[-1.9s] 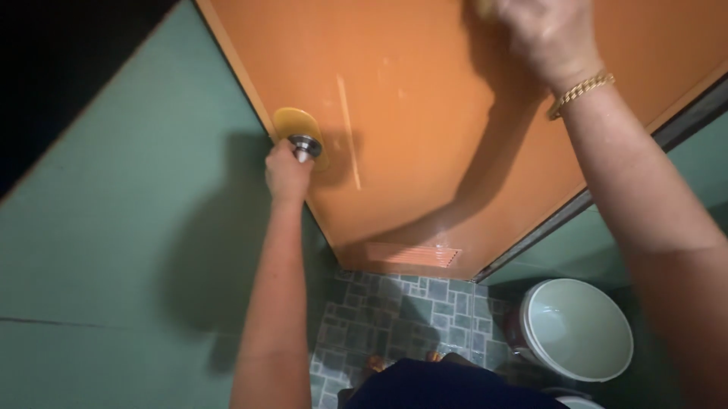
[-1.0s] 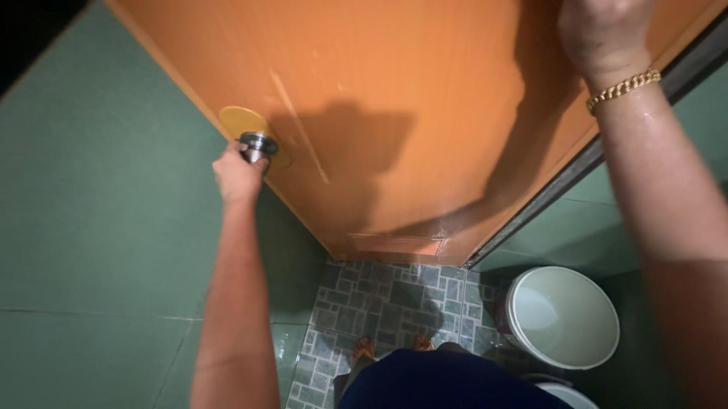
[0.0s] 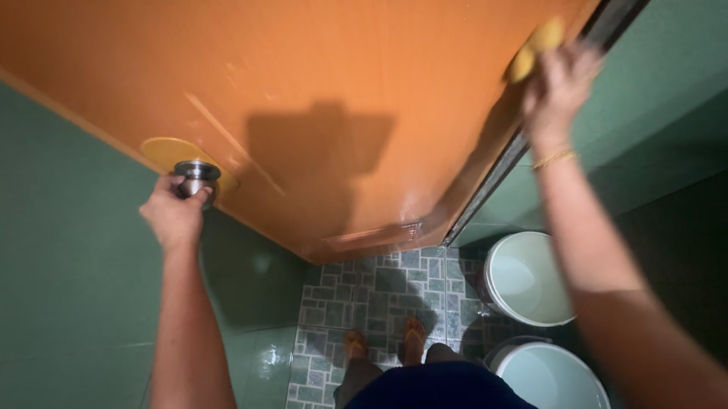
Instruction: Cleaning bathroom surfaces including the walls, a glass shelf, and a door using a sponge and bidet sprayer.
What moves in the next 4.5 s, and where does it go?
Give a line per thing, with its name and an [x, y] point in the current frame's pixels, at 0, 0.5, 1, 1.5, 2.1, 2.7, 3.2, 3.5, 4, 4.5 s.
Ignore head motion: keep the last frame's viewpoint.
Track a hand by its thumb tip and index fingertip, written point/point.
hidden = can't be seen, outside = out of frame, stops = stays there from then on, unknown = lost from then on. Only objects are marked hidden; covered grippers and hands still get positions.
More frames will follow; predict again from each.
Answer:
orange door: [324, 125] [311, 106] [309, 128] [350, 220] [411, 309] [565, 396] outside outside outside outside
yellow sponge: [535, 50] [443, 193] [510, 366] outside outside outside outside outside hidden hidden
left hand: [207, 189]/[181, 181] [217, 187]/[191, 180] [236, 219]/[184, 209] [267, 301]/[217, 280] [429, 405]/[393, 387] outside outside outside outside outside
right hand: [551, 57]/[565, 46] [446, 197]/[448, 187] [523, 380]/[521, 347] outside outside outside outside outside unknown

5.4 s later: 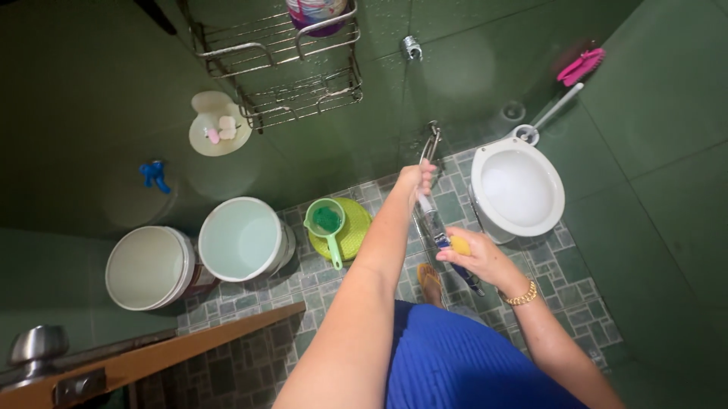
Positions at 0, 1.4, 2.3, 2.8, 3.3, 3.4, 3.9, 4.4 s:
yellow sponge: [458, 244] [450, 155] [436, 133] [446, 135] [445, 147] [433, 148] [439, 147] [433, 143]
chrome bidet sprayer: [438, 231] [459, 190] [444, 167] [450, 170] [452, 181] [450, 180] [442, 165] [445, 162]
left hand: [427, 160]/[434, 167] [465, 195]/[454, 205] [444, 177]/[436, 190] [446, 176]/[439, 189] [454, 182]/[448, 199] [450, 185]/[444, 201] [438, 173]/[434, 191] [442, 173]/[435, 192]
right hand: [442, 255]/[444, 232] [472, 128]/[446, 137] [441, 116]/[424, 125] [442, 128]/[433, 120] [443, 127]/[437, 132] [437, 137]/[427, 128] [437, 121]/[431, 128] [431, 117]/[423, 134]

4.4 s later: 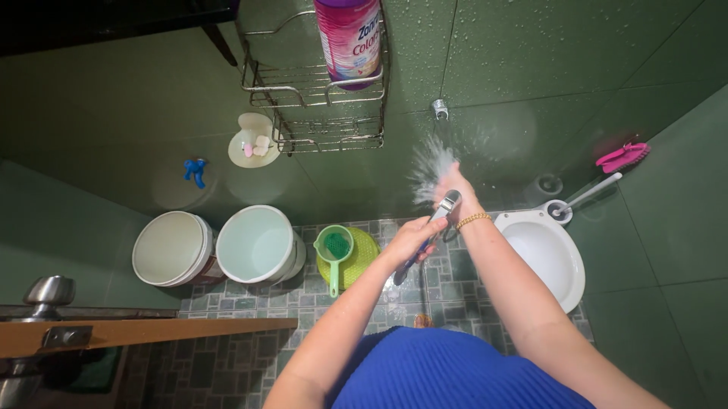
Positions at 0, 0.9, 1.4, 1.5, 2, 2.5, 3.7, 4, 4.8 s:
yellow sponge: [451, 192] [441, 183] [462, 180] hidden hidden hidden [587, 136] [572, 90] outside
chrome bidet sprayer: [444, 210] [440, 202] [419, 188] [414, 180] [423, 122] [447, 80] [460, 104] [450, 111] [453, 82]
left hand: [445, 220]/[436, 237] [440, 212]/[433, 228] [434, 215]/[429, 197] [429, 210]/[424, 197] [436, 155]/[427, 140] [467, 101]/[454, 89] [477, 122]/[461, 112] [471, 140]/[431, 125] [431, 155]/[397, 126]
right hand: [454, 168]/[444, 182] [444, 161]/[434, 173] [459, 141]/[454, 169] [456, 139]/[455, 168] [520, 108]/[513, 132] [561, 148]/[560, 167] [584, 109]/[573, 119] [597, 42]/[600, 74] outside

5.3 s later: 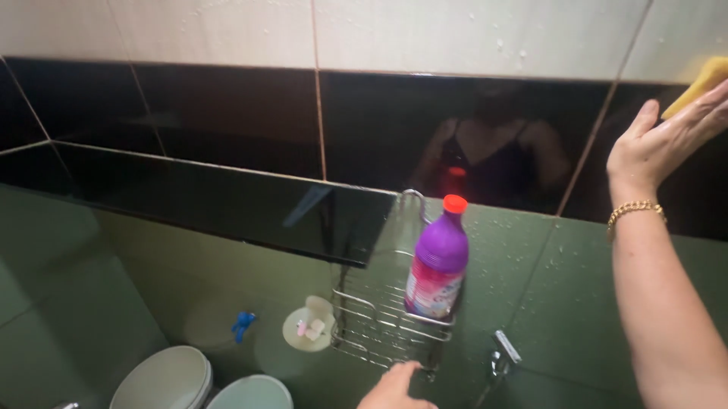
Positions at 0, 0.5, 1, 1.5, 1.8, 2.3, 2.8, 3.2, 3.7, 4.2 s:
yellow sponge: [700, 86] [423, 47] [304, 130] [469, 143] [474, 161] [358, 163] [370, 172] [303, 155] [362, 64] [318, 135]
left hand: [431, 407]/[416, 360] [394, 402]/[389, 363] outside/[367, 373] outside/[399, 375] outside/[395, 378] outside/[374, 380] outside/[357, 377] outside/[331, 380] [234, 367]/[201, 343] [142, 349]/[52, 379]
right hand: [649, 116]/[725, 89] [381, 110]/[418, 50] [319, 146]/[304, 132] [471, 156]/[476, 153] [488, 174]/[475, 166] [371, 173]/[360, 169] [380, 178]/[376, 176] [315, 167]/[315, 163] [372, 77]/[370, 64] [328, 136]/[330, 131]

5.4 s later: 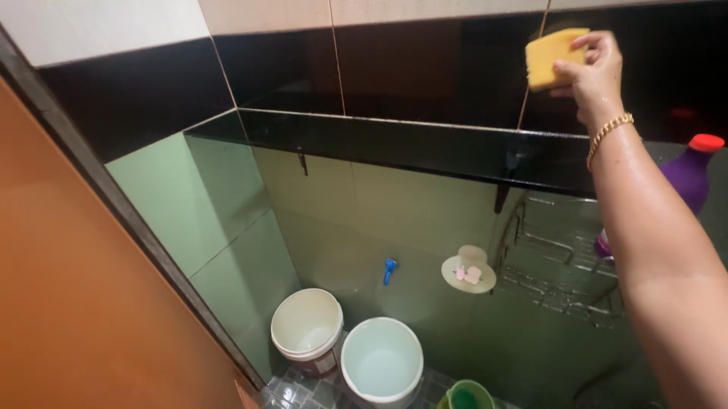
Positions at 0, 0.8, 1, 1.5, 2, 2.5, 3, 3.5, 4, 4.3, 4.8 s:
yellow sponge: [555, 58] outside outside outside [302, 16] [577, 38] [316, 87] [572, 114] [400, 129] [337, 138] [564, 169]
right hand: [555, 61]/[575, 40] outside outside outside [298, 55]/[284, 27] [561, 60]/[570, 35] [316, 104]/[310, 98] [568, 121]/[585, 112] [398, 132]/[409, 136] [336, 147]/[345, 147] [569, 185]/[575, 180]

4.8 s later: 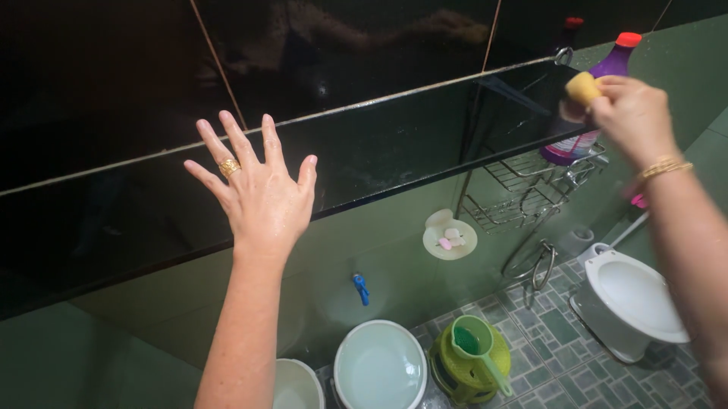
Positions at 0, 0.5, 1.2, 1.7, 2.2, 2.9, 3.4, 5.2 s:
yellow sponge: [585, 89] [317, 166] [662, 89] [564, 78] [585, 107] [529, 87] [587, 113] hidden
left hand: [310, 161]/[263, 116] [298, 142]/[255, 109] [286, 137]/[233, 118] [291, 140]/[231, 121] [295, 135]/[234, 117] [296, 143]/[232, 122] [291, 142]/[229, 119] [136, 196]/[67, 166]
right hand: [606, 102]/[596, 96] [317, 211]/[304, 181] [678, 107]/[673, 91] [583, 85]/[564, 65] [621, 112]/[591, 100] [559, 84]/[538, 74] [609, 116]/[596, 105] unknown

